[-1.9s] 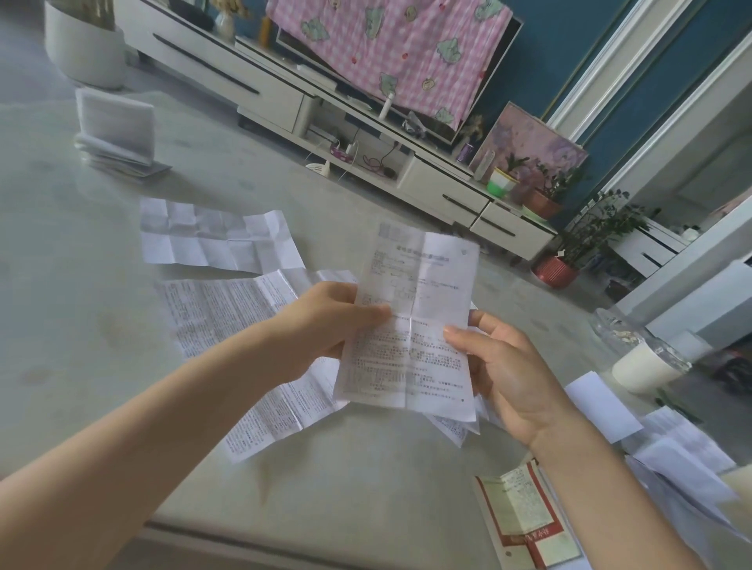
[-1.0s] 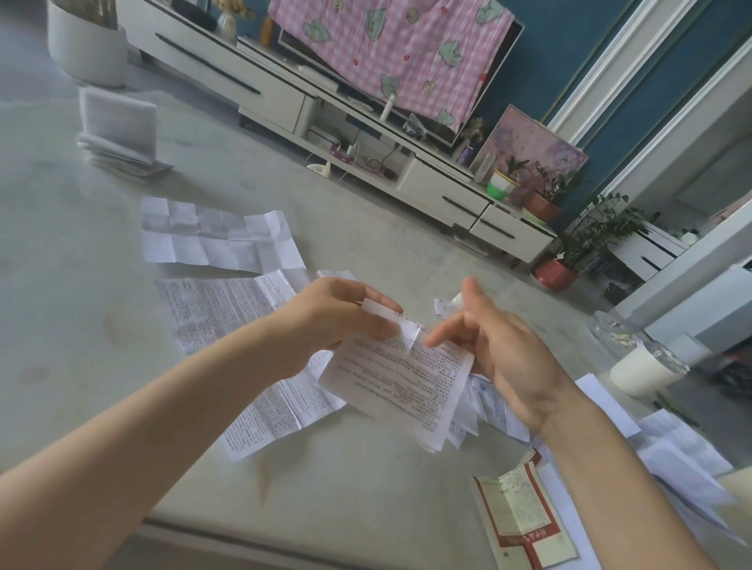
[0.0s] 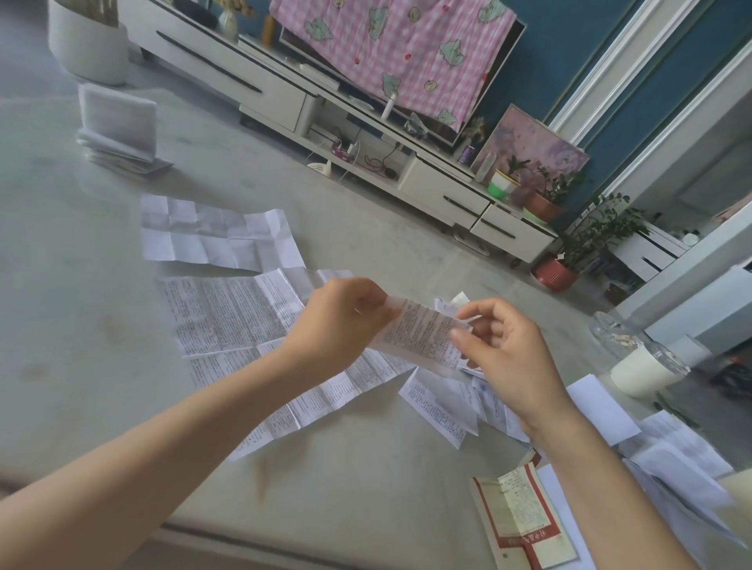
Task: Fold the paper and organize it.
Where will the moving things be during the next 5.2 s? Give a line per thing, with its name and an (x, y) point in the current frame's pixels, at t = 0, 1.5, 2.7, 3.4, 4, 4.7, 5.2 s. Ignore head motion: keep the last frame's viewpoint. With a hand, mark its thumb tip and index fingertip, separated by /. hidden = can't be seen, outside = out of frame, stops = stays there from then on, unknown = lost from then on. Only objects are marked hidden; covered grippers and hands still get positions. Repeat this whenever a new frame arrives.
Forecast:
small printed white leaflet: (417, 335) (467, 403) stops
large printed white leaflet: (264, 341) (266, 328) (359, 305) (404, 256) (397, 271) (382, 315) (400, 342)
left hand: (395, 299)/(387, 316) (328, 336)/(339, 346) (285, 246)/(312, 258) (366, 231)/(384, 255) (358, 258)/(369, 276) (358, 286)/(366, 282) (390, 291)/(376, 291)
right hand: (451, 329)/(451, 319) (430, 336)/(436, 350) (476, 287)/(446, 283) (436, 253)/(431, 246) (436, 296)/(412, 284) (455, 318)/(438, 323) (402, 326)/(398, 316)

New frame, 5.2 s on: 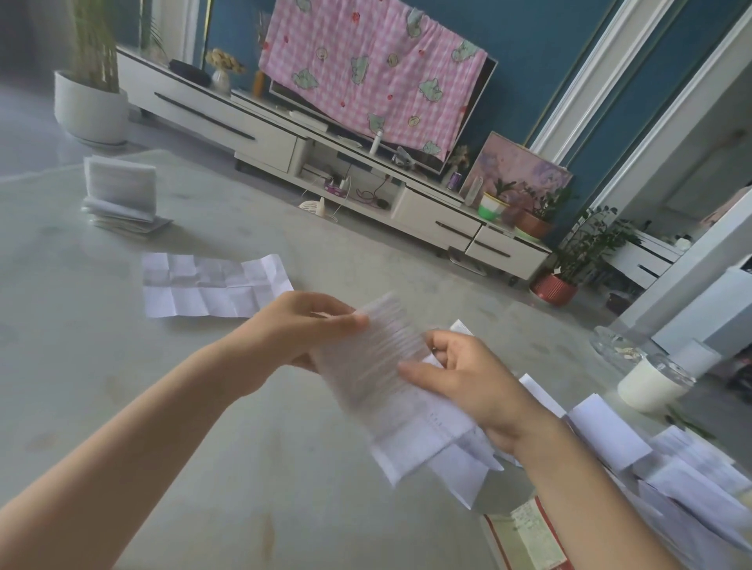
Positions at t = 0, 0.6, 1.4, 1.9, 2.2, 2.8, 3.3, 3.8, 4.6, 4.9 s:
large printed white leaflet: (394, 385) (411, 381) (445, 380) (437, 446) (454, 423) stops
creased white leaflet with bold title: (214, 286) (214, 286) (214, 286) (214, 286) (214, 286) (232, 282) (227, 255) (280, 336) (312, 428) (293, 465)
left hand: (382, 333)/(370, 332) (360, 334)/(380, 340) (393, 381)/(400, 377) (387, 394)/(404, 400) (374, 373)/(394, 377) (208, 307)/(228, 285) (140, 279)/(123, 277) (221, 335)/(241, 329) (258, 383)/(295, 399) (246, 399)/(287, 434)
right hand: (397, 365)/(393, 355) (435, 379)/(422, 378) (472, 389)/(466, 374) (456, 451)/(468, 450) (467, 411)/(476, 417) (218, 335)/(208, 303) (235, 285)/(231, 266) (321, 316)/(334, 291) (363, 419)/(351, 411) (386, 414)/(364, 419)

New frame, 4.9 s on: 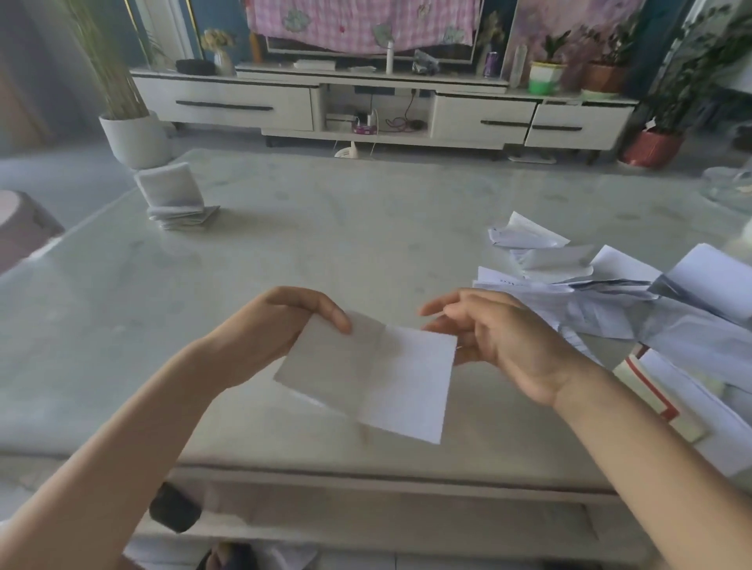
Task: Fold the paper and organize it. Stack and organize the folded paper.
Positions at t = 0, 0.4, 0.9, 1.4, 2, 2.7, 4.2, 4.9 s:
large printed white leaflet: (517, 294) (517, 294) (517, 294) (517, 294) (515, 323) (437, 277) hidden hidden
creased white leaflet with bold title: (374, 376) (414, 319) (425, 335) (446, 311) (424, 304) hidden hidden hidden
folded white leaflet: (534, 350) (534, 350) (534, 350) (534, 350) (534, 350) (534, 350) (494, 335) (439, 310)
left hand: (312, 328)/(346, 343) (329, 248)/(386, 289) (378, 316)/(400, 310) (423, 308)/(424, 291) (403, 303)/(419, 292) (411, 245)/(461, 284) (439, 299)/(444, 298) (458, 306)/(466, 283)
right hand: (438, 311)/(416, 319) (428, 315)/(426, 315) (448, 322)/(431, 315) (474, 284)/(451, 292) (539, 309)/(538, 275) (431, 316)/(429, 297) (509, 313)/(506, 308) (460, 300)/(457, 272)

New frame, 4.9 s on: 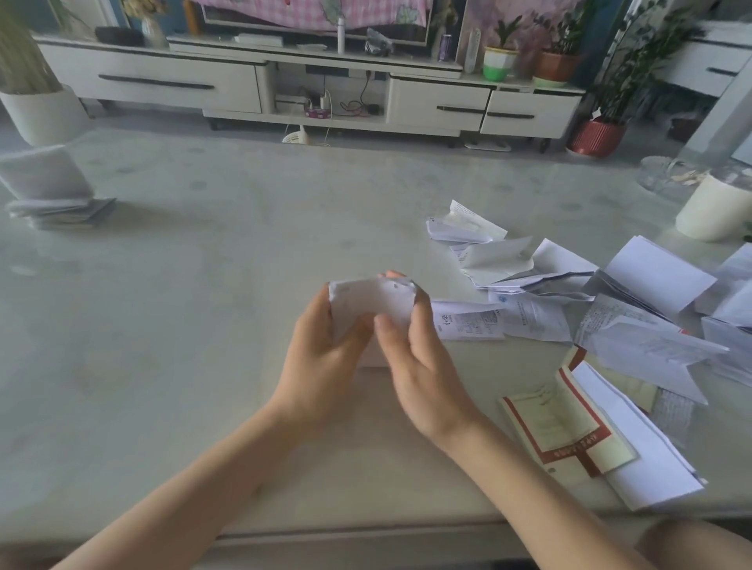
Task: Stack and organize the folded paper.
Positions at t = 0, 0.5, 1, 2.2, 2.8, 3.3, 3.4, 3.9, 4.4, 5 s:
folded white leaflet: (371, 315) (351, 311) (332, 302) hidden hidden hidden hidden hidden hidden hidden
folded white leaflet with printed heading: (468, 320) (468, 320) (408, 284) (451, 366) (439, 337) (424, 330) (430, 335) (433, 344) (468, 378) (452, 376)
plain white folded paper: (646, 447) (646, 447) (646, 447) (650, 413) (497, 336) hidden hidden hidden hidden hidden
cream leaflet with red border: (566, 429) (566, 429) (566, 429) (566, 429) (566, 429) (566, 429) (566, 429) (566, 429) (566, 429) (573, 348)
left hand: (378, 317)/(384, 292) (363, 305)/(355, 278) (346, 295)/(347, 272) (454, 352)/(448, 340) (458, 336)/(463, 327) (433, 315)/(422, 307) (430, 318)/(406, 289) (416, 349)/(421, 347) (469, 370)/(467, 344) (461, 368)/(458, 354)
right hand: (379, 311)/(380, 276) (479, 356)/(467, 354) (450, 278)/(463, 217) (654, 422)/(678, 438) (484, 343)/(501, 336) (476, 329)/(450, 307) (482, 320)/(446, 340) (434, 340)/(430, 338) (563, 371)/(607, 341) (570, 333)/(581, 340)

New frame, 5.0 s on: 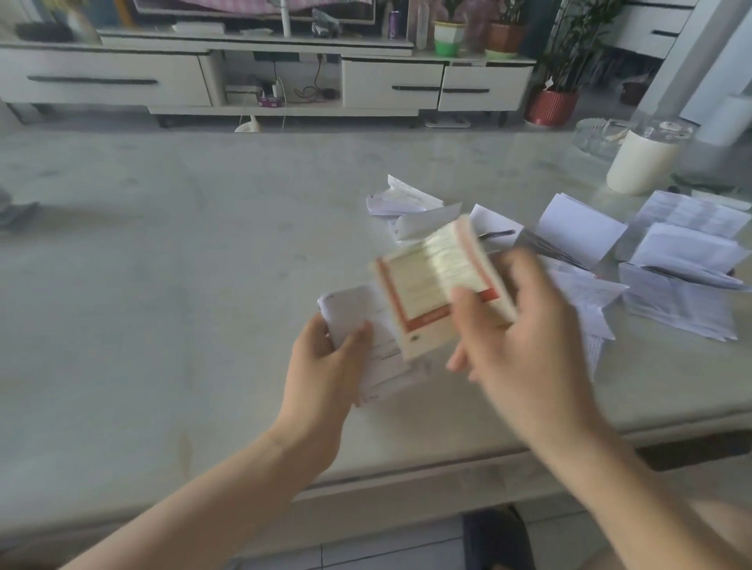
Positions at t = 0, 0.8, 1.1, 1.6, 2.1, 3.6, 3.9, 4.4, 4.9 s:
cream leaflet with red border: (437, 288) (341, 319) (347, 333) (364, 347) (362, 344) hidden hidden hidden hidden
cream leaflet with red border: (527, 328) (527, 328) (519, 326) (509, 324) (406, 312) (421, 364) (413, 338) (384, 326) (388, 326)
folded white leaflet: (585, 300) (585, 300) (585, 300) (585, 300) (585, 300) (550, 297) (656, 222) (426, 310) (445, 298)
left hand: (377, 329)/(379, 317) (347, 307)/(364, 307) (345, 314)/(365, 310) (365, 325)/(382, 328) (365, 321)/(381, 324) (443, 363)/(458, 340) (435, 336)/(456, 317) (390, 312)/(424, 321) (393, 321)/(425, 319)
right hand: (459, 280)/(468, 286) (360, 330)/(363, 326) (434, 308)/(432, 303) (520, 341)/(524, 339) (435, 284)/(426, 289) (578, 299)/(580, 281) (663, 241)/(666, 258) (414, 298)/(400, 331) (438, 308)/(442, 291)

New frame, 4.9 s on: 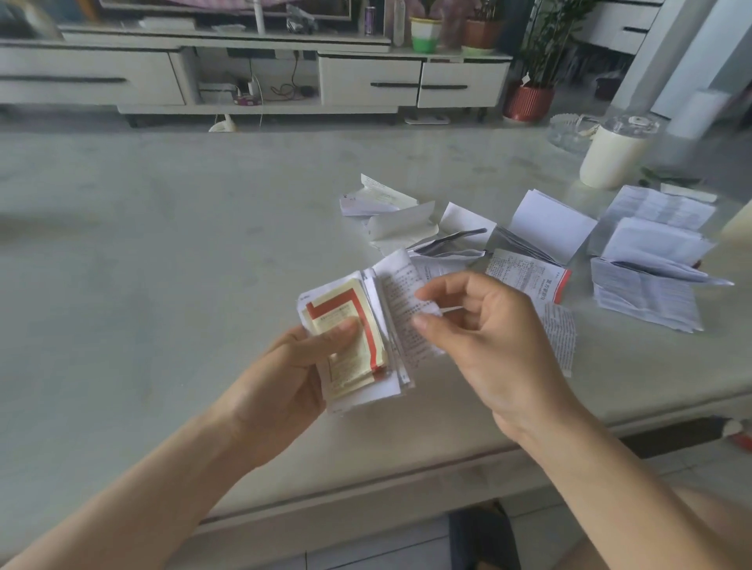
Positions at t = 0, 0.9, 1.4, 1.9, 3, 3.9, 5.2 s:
cream leaflet with red border: (348, 338) (306, 331) hidden hidden hidden hidden hidden
folded white leaflet: (409, 306) (348, 351) (344, 344) (359, 341) (385, 360) hidden hidden
folded leaflet with dense print: (558, 338) (558, 338) (558, 338) (558, 338) (479, 326) (354, 354) (361, 348)
white leaflet with red stripe: (529, 277) (529, 277) (529, 277) (529, 277) (529, 277) (529, 277) (416, 355)
left hand: (360, 329)/(393, 326) (337, 342)/(380, 339) (362, 331)/(372, 317) (377, 344)/(394, 314) (398, 355)/(414, 336) (377, 336)/(392, 326) (367, 320)/(396, 315)
right hand: (407, 314)/(408, 297) (354, 357)/(345, 332) (351, 352)/(362, 315) (359, 359)/(365, 304) (473, 300)/(471, 300) (375, 325)/(361, 322) (412, 326)/(416, 326)

